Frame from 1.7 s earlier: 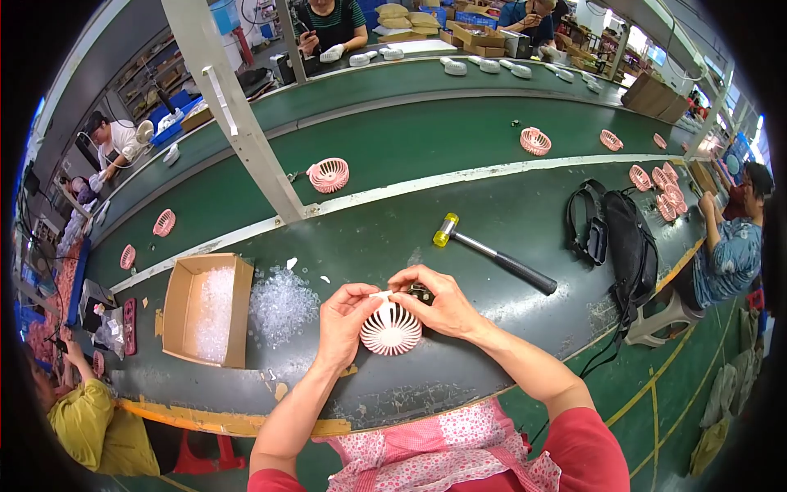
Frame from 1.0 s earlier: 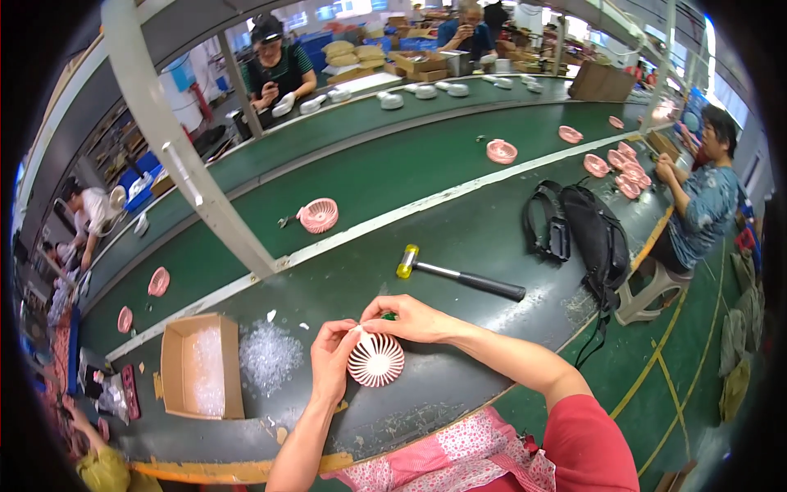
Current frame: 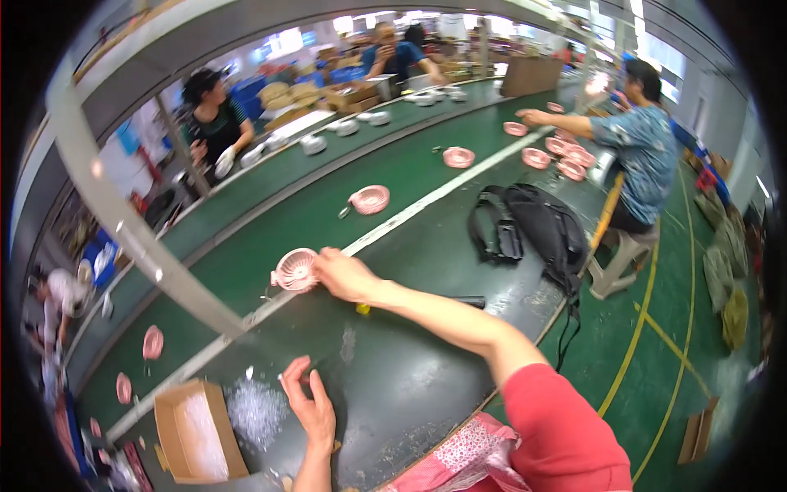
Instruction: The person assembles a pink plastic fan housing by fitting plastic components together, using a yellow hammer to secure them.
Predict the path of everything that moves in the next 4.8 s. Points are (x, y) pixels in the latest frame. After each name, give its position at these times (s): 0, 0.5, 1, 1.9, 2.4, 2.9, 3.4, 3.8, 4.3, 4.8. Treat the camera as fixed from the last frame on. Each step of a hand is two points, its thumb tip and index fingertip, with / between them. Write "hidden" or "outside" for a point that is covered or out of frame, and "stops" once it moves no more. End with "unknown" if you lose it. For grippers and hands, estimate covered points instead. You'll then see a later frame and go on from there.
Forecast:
pink fan housing: (298, 269) (343, 348) (337, 351) (358, 358) (357, 356) (361, 360) (338, 365) (317, 364) (320, 366) (360, 381)
black rectangular case: (508, 240) (508, 240) (508, 240) (268, 330) (168, 418) (239, 345) (245, 341) stops
left hand: (313, 374)/(308, 363) (347, 390)/(360, 374) (338, 387)/(352, 371) (389, 389)/(395, 371) (393, 384)/(393, 362) (388, 389)/(396, 370) (372, 386)/(372, 368) (353, 380)/(348, 368) (344, 378)/(338, 370) (341, 367)/(336, 361)
right hand: (323, 278)/(320, 270) (375, 331)/(352, 329) (404, 298)/(386, 276) (308, 340)/(299, 328) (190, 424)/(179, 415) (273, 342)/(266, 338) (333, 337)/(327, 319) (360, 374)/(357, 366) (356, 364)/(353, 359) (353, 355)/(352, 354)

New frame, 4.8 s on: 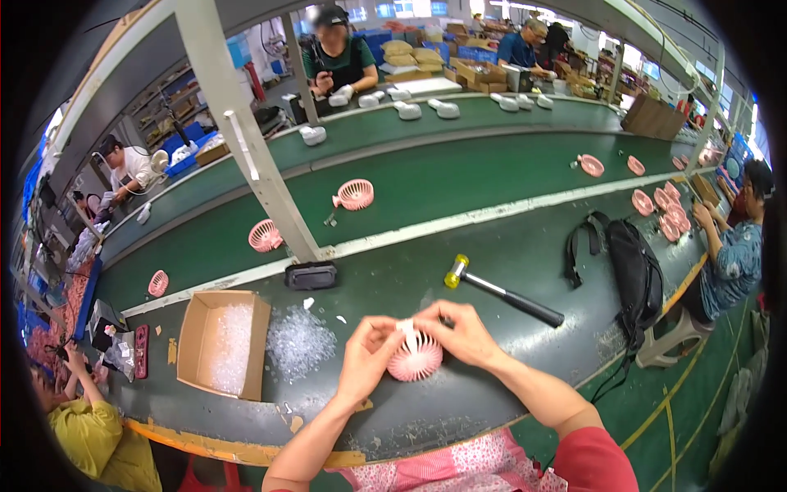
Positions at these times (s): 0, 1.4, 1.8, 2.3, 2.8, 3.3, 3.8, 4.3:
left hand: (402, 333)/(398, 326) (335, 313)/(329, 305) (326, 308)/(324, 305) (383, 318)/(387, 314) (383, 325)/(388, 315) (393, 335)/(395, 328) (384, 327)/(387, 321) (382, 327)/(388, 322)
right hand: (418, 325)/(416, 324) (471, 293)/(465, 275) (432, 309)/(427, 303) (423, 320)/(420, 313) (409, 328)/(406, 316) (413, 332)/(409, 323) (417, 324)/(419, 319) (414, 326)/(417, 321)

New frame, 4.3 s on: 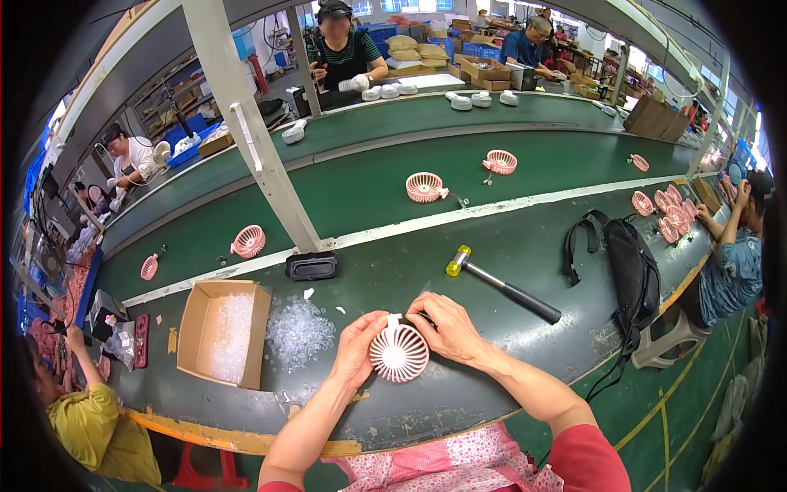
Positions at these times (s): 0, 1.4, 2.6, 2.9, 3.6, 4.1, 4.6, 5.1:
pink fan housing: (398, 352) (557, 186) stops
pink fan housing: (424, 187) (458, 181) (377, 303) (373, 303) (375, 300) (381, 308) stops
left hand: (381, 318)/(387, 314) (407, 324)/(405, 308) (408, 328)/(402, 319) (405, 326)/(400, 318) (395, 316)/(394, 303) (399, 330)/(403, 313) unknown
right hand: (412, 318)/(415, 313) (467, 193)/(470, 185) (414, 342)/(409, 304) (418, 332)/(408, 303) (419, 324)/(418, 315) (416, 332)/(416, 328) (418, 340)/(420, 335) (416, 341)/(417, 336)

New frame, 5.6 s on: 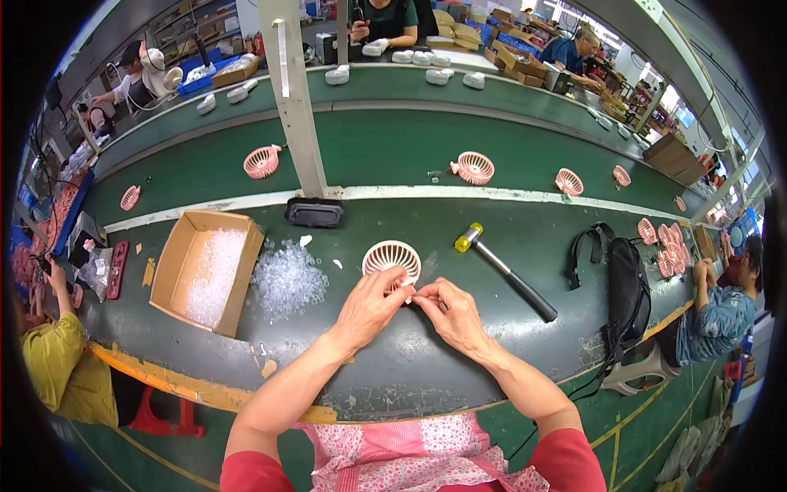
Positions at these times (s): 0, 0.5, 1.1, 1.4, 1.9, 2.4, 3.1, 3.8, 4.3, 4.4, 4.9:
pink fan housing: (391, 263) (383, 278) (389, 266) (396, 276) (395, 273) (399, 273) (397, 290) (406, 296) (387, 286) (383, 283) (408, 274)
left hand: (403, 300)/(406, 289) (402, 311)/(408, 300) (403, 302)/(405, 283) (412, 310)/(419, 293) (405, 312)/(417, 296) (404, 314)/(417, 302) (404, 322)/(405, 309) (414, 321)/(412, 306) (401, 330)/(406, 328) (400, 328)/(405, 327) (403, 310)/(366, 249)
right hand: (419, 301)/(420, 295) (417, 305)/(418, 300) (424, 290)/(425, 291) (429, 297)/(433, 296) (433, 306)/(435, 300) (429, 311)/(432, 305) (425, 314)/(426, 307) (426, 316)/(434, 308) (417, 337)/(414, 319) (418, 338)/(414, 315) (412, 319)/(413, 300)

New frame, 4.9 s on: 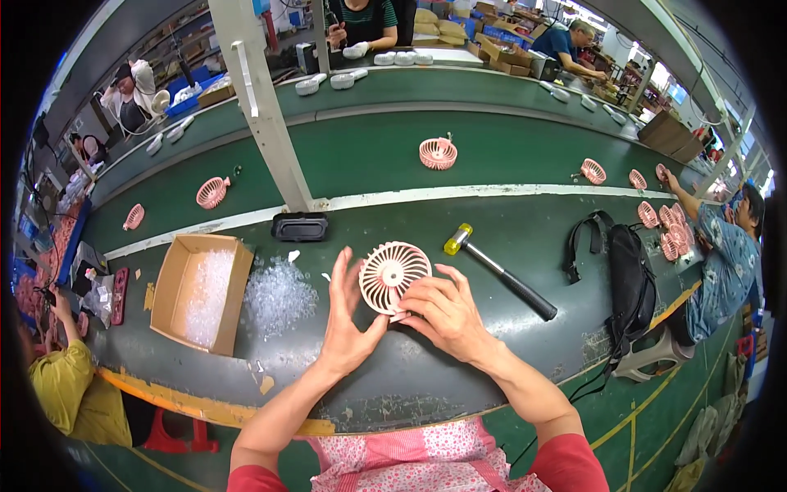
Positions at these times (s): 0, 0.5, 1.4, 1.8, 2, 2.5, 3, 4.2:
pink fan housing: (395, 277) (385, 271) (387, 270) (386, 271) (383, 270) (382, 271) (397, 261) (367, 283)
left hand: (392, 314)/(349, 255) (374, 288)/(381, 268) (367, 282)/(376, 254) (360, 281)/(375, 256) (359, 281)/(374, 256) (354, 276)/(378, 264) (390, 312)/(399, 294) (388, 310)/(394, 297)
right hand: (404, 322)/(401, 303) (394, 321)/(390, 303) (399, 306)/(395, 282) (395, 317)/(388, 301) (391, 321)/(386, 304) (389, 321)/(379, 302) (408, 308)/(401, 287) (413, 304)/(416, 302)

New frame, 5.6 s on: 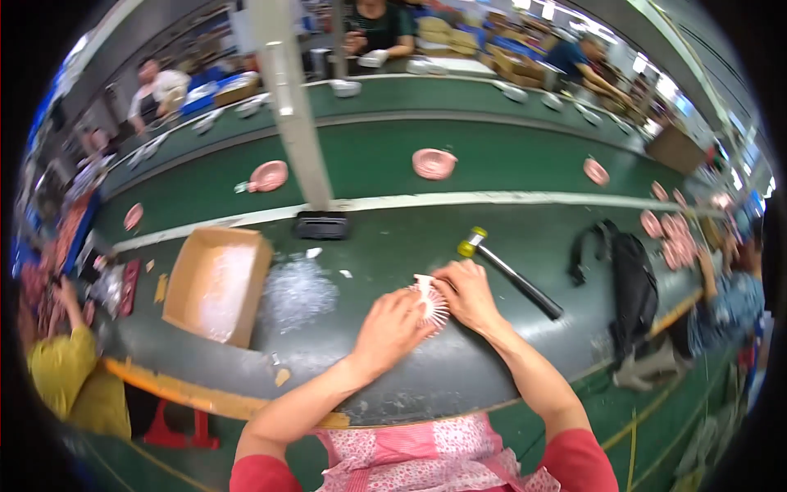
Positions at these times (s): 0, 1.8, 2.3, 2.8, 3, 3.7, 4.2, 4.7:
pink fan housing: (425, 307) (420, 322) (415, 332) (408, 330) (409, 332) (410, 330) (408, 330) (418, 325)
left hand: (429, 329)/(424, 305) (340, 274)/(338, 268) (387, 290)/(392, 284) (394, 296)/(399, 286) (399, 302)/(403, 290) (400, 301)/(403, 290) (396, 298)/(399, 289) (404, 293)/(409, 285)
right hand: (438, 283)/(437, 279) (440, 296)/(439, 287) (424, 306)/(424, 297) (421, 300)/(420, 292) (420, 302)/(420, 295) (426, 300)/(425, 291) (426, 301)/(428, 291) (421, 294)/(420, 286)

